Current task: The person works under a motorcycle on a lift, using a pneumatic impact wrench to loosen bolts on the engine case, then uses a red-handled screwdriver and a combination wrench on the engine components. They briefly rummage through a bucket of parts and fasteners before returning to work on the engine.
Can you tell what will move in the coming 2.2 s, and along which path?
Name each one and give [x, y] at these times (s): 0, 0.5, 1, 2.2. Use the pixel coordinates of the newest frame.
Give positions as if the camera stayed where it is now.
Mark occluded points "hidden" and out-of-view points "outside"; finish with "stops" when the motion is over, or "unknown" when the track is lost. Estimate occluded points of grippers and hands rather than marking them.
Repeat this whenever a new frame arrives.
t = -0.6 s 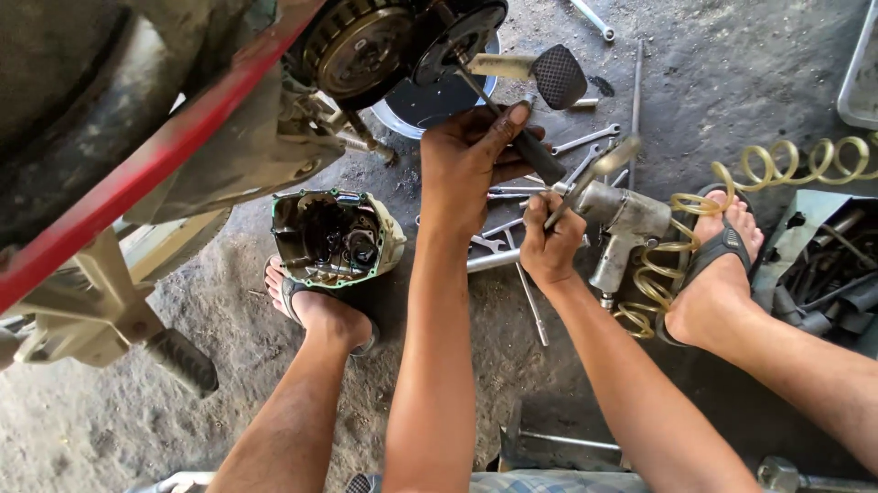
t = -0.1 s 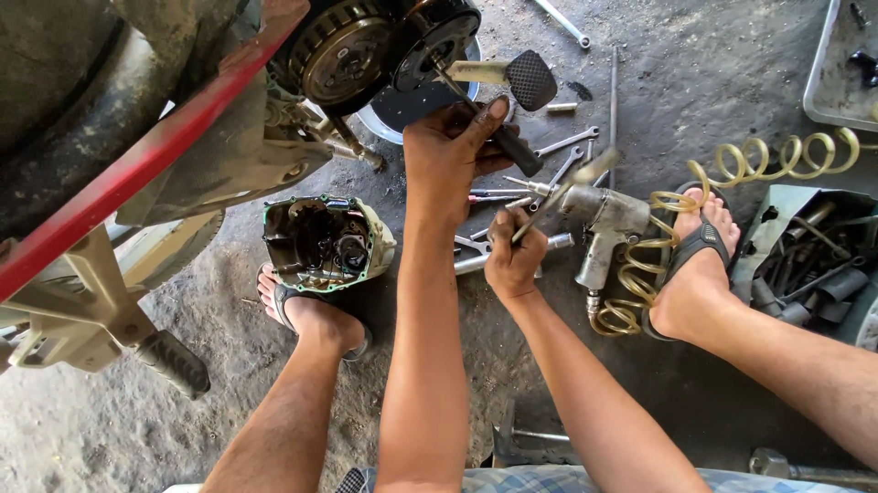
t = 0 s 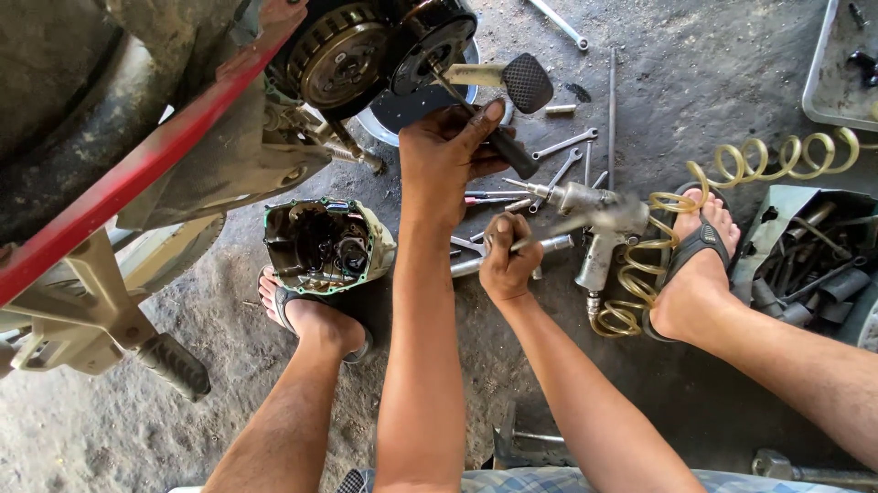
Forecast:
large metal wrench: [560, 227] [536, 219] [529, 202] [537, 242]

